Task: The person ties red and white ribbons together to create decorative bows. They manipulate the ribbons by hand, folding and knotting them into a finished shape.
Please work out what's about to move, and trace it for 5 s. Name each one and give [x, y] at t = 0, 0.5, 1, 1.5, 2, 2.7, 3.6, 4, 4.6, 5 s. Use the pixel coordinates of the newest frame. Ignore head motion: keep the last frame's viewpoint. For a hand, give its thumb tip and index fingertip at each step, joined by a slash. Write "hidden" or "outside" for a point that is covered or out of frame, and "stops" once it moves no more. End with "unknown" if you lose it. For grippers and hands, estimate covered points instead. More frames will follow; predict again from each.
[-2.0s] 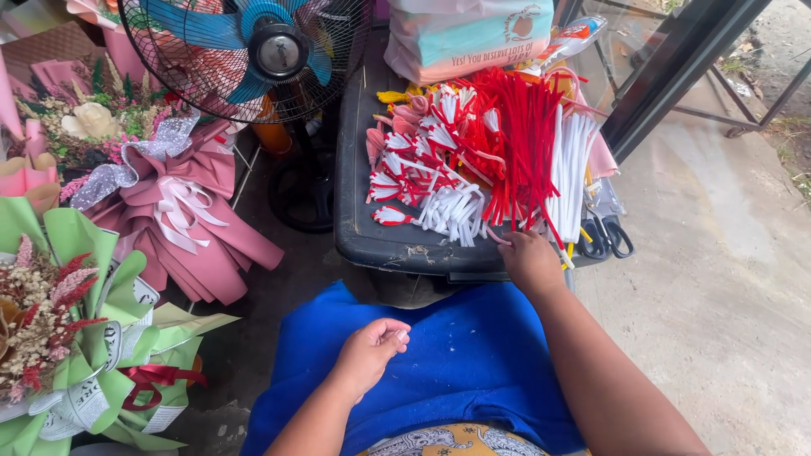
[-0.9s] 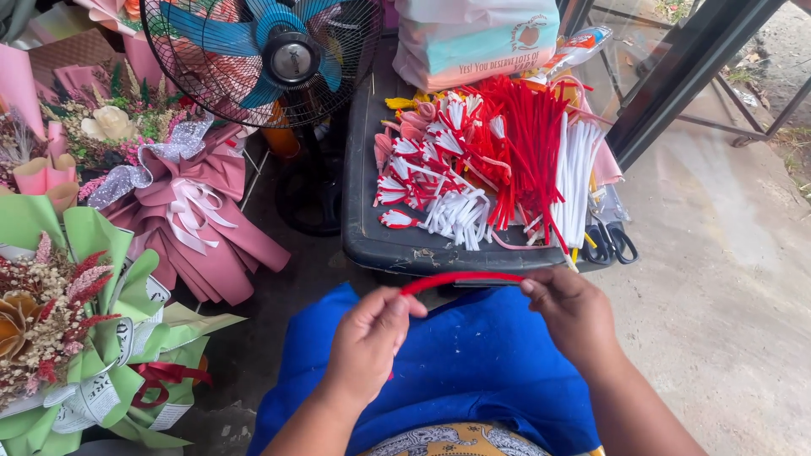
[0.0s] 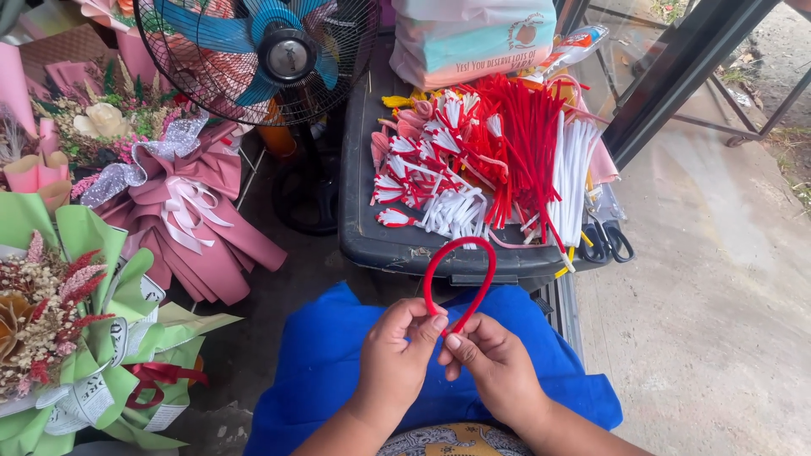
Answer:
long red pipe cleaner: [461, 242] [455, 239] [415, 254] [383, 283] [399, 295] [405, 302] [393, 321] [397, 308] [423, 335] [382, 325]
left hand: [441, 319]/[441, 314] [445, 329]/[440, 326] [452, 341]/[456, 329] [442, 323]/[441, 319] [460, 351]/[464, 338] [427, 321]/[438, 321] [320, 274]/[329, 269] [382, 283]/[395, 273] [425, 308]/[422, 296] [377, 289]/[375, 275]
right hand: [449, 337]/[453, 345] [446, 342]/[441, 354] [446, 352]/[451, 374] [454, 338]/[451, 345] [459, 344]/[463, 364] [456, 353]/[462, 372] [450, 365]/[464, 378] [440, 352]/[436, 371] [426, 375]/[430, 383] [460, 279]/[461, 280]

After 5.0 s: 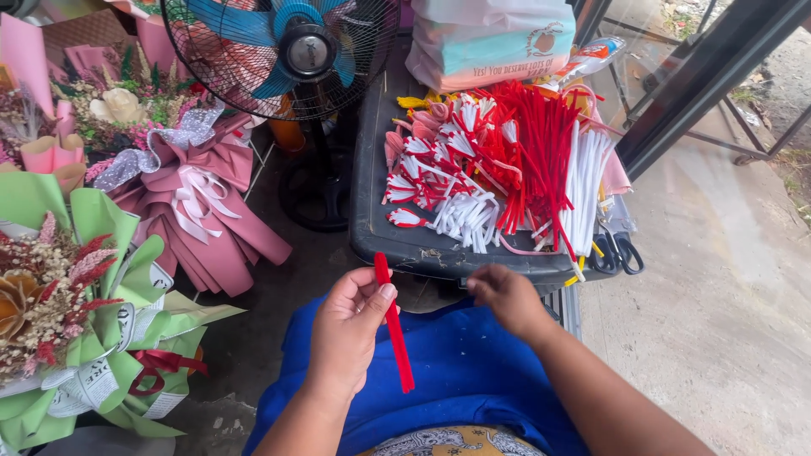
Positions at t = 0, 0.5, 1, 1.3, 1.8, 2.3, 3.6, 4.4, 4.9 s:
long red pipe cleaner: [394, 324] [423, 330] [438, 287] [443, 290] [445, 292] [448, 297] [459, 326] [467, 325] [467, 328]
left hand: [391, 288]/[389, 274] [427, 305]/[413, 297] [430, 311]/[428, 292] [434, 313]/[438, 291] [434, 308]/[434, 295] [431, 306]/[439, 296] [439, 318]/[451, 331] [456, 320]/[454, 328] [450, 327]/[454, 330]
right hand: [470, 283]/[471, 283] [419, 294]/[416, 285] [437, 301]/[444, 289] [447, 301]/[459, 291] [448, 306]/[459, 301] [457, 304]/[460, 307] [470, 327]/[465, 327] [475, 331]/[476, 327] [474, 331]/[474, 330]

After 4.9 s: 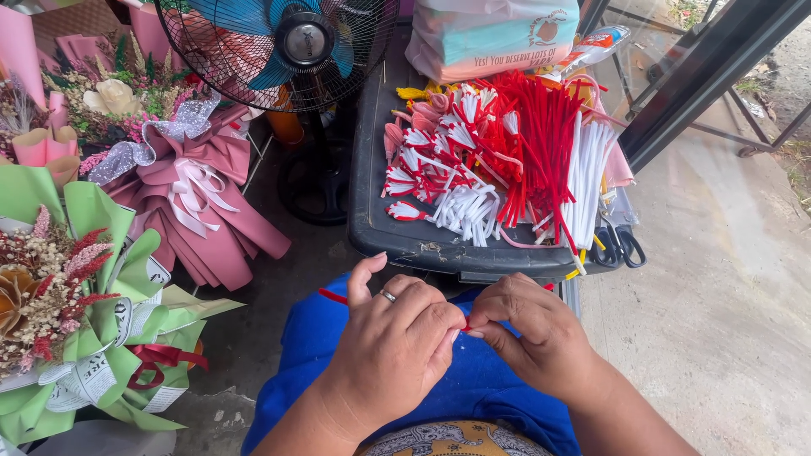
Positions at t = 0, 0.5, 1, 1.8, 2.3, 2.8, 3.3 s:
long red pipe cleaner: [466, 324] [466, 333] [466, 305] [354, 281] [356, 277] [433, 292] [446, 322]
short white pipe cleaner piece: hidden hidden hidden hidden hidden [428, 281] [447, 299]
left hand: [449, 323]/[453, 327] [444, 328]/[454, 338] [471, 389]/[459, 376] [348, 281]/[351, 275] [348, 278]/[354, 273] [417, 292]/[422, 285] [429, 312]/[433, 308]
right hand: [473, 327]/[474, 326] [475, 334]/[473, 332] [481, 310]/[483, 303] [487, 238]/[487, 231] [488, 238]/[489, 236] [448, 301]/[459, 290] [449, 307]/[444, 288]

